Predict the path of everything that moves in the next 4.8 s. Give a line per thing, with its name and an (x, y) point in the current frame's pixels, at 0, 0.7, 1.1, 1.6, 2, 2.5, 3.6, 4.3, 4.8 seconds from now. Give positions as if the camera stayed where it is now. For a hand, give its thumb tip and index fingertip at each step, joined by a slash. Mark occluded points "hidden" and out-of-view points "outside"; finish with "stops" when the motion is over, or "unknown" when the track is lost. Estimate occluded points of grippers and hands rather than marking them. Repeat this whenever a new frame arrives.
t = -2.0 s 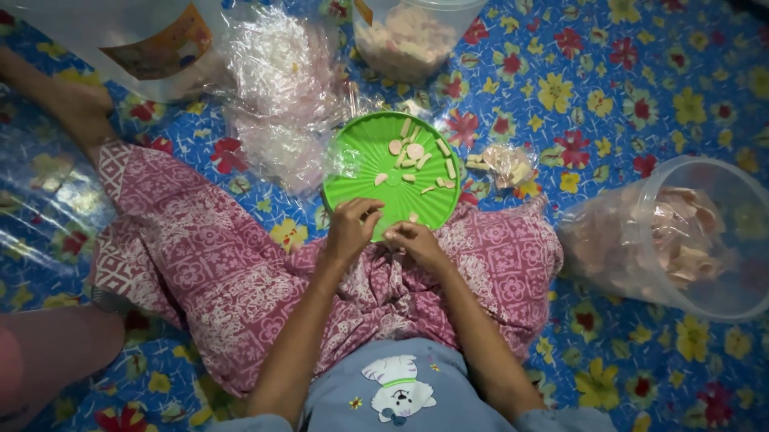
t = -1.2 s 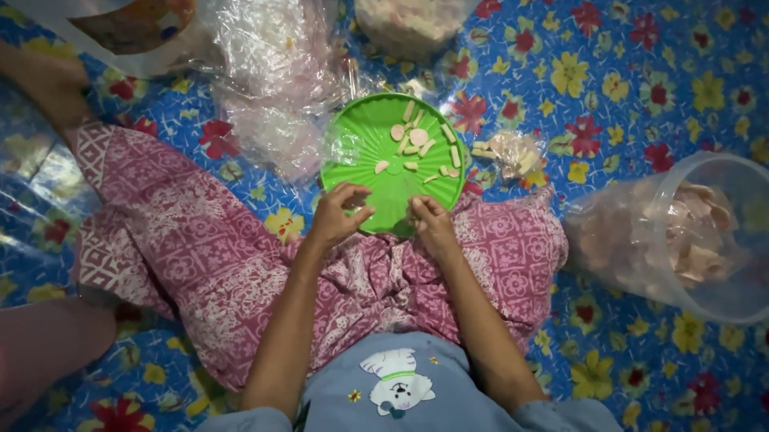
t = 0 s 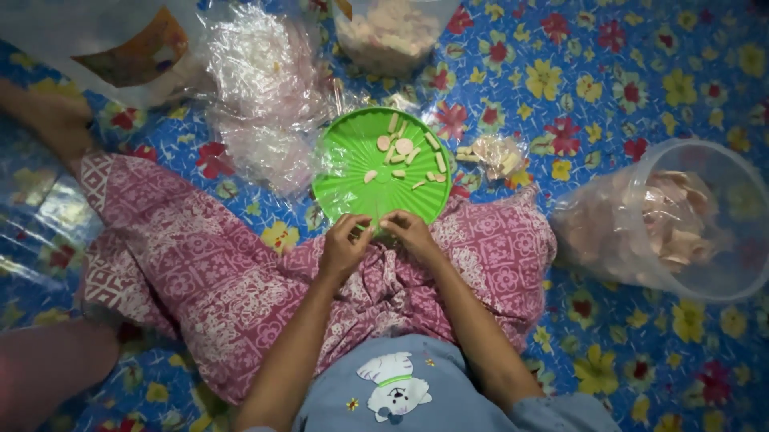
left hand: (369, 228)/(369, 219) (375, 236)/(375, 232) (370, 230)/(368, 231) (368, 225)/(368, 226) (368, 224)/(368, 224) (362, 217)/(353, 204) (372, 229)/(350, 201) (361, 221)/(341, 191) (342, 207)/(332, 189)
right hand: (381, 226)/(383, 221) (375, 242)/(376, 236) (374, 233)/(378, 229) (380, 219)/(385, 215) (382, 223)/(375, 217) (394, 220)/(386, 212) (395, 228)/(390, 223) (391, 229)/(386, 223) (396, 218)/(391, 209)

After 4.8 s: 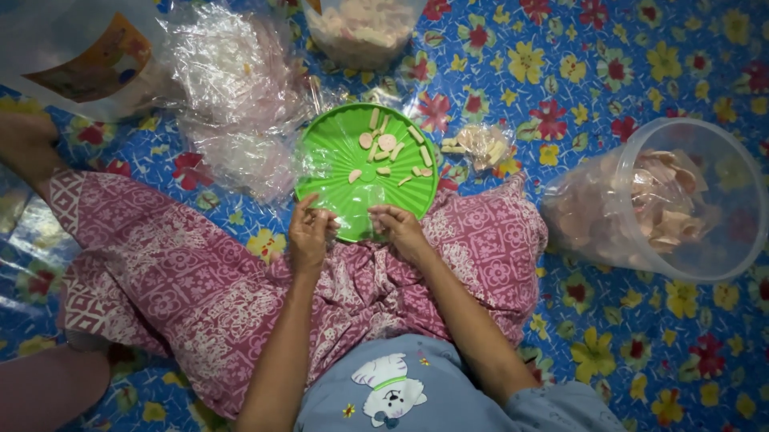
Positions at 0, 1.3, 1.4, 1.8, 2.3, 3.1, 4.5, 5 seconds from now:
small clear plastic bag: (356, 210) (359, 226) (357, 225) (354, 218) (350, 219) (346, 220) (354, 217) (351, 216)
pale snack stick: (395, 151) (395, 151) (395, 151) (395, 151) (388, 168) (372, 211) (356, 225) (338, 229)
left hand: (323, 212)/(312, 194) (356, 241)/(349, 229) (352, 237)/(346, 227) (340, 227)/(333, 217) (337, 225)/(329, 216) (334, 226)/(326, 216) (352, 234)/(347, 221) (345, 231)/(331, 208)
right hand: (381, 218)/(375, 208) (367, 240)/(361, 233) (364, 237)/(363, 228) (403, 172)/(393, 158) (399, 168)/(394, 160) (378, 227)/(380, 214) (364, 226)/(369, 220) (362, 218)/(366, 208)

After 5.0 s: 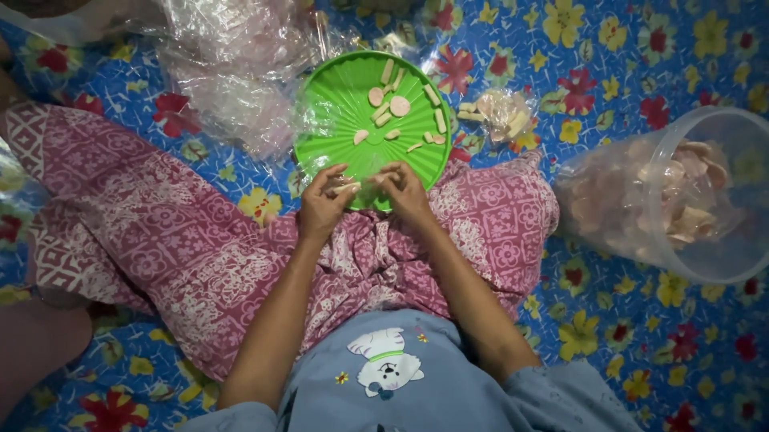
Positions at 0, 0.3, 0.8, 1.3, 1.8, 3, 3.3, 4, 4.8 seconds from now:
pale snack stick: (346, 188) (338, 187) (337, 184) (336, 188) (341, 195) (338, 196) (336, 193) (330, 194) (327, 196)
pale snack stick: (383, 119) (383, 119) (384, 133) (387, 164) (380, 185) (351, 190) (345, 187) (340, 189) (335, 191)
pale snack stick: (381, 110) (381, 110) (381, 110) (381, 110) (381, 110) (381, 110) (381, 110) (381, 142) (375, 191)
right hand: (375, 180)/(379, 170) (395, 135)/(388, 123) (389, 137)/(381, 128) (386, 165)/(391, 156) (382, 182)/(381, 173) (371, 189)/(370, 182) (367, 185)/(370, 175) (384, 155)/(388, 144) (372, 195)/(374, 186)

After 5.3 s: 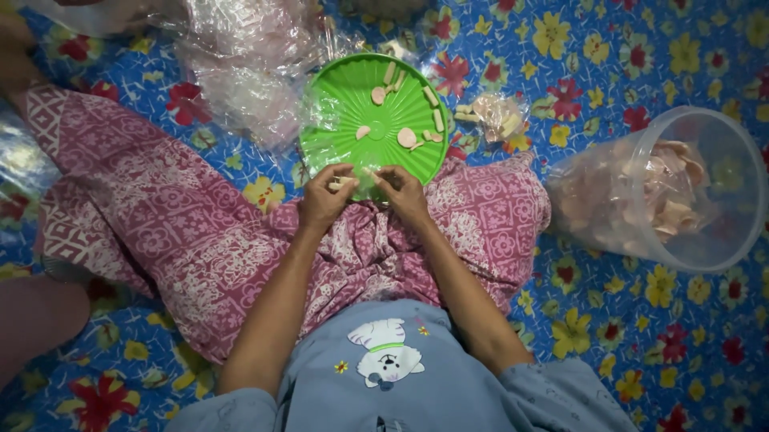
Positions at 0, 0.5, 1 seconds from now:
pale snack stick: (373, 175) (365, 172) (356, 168)

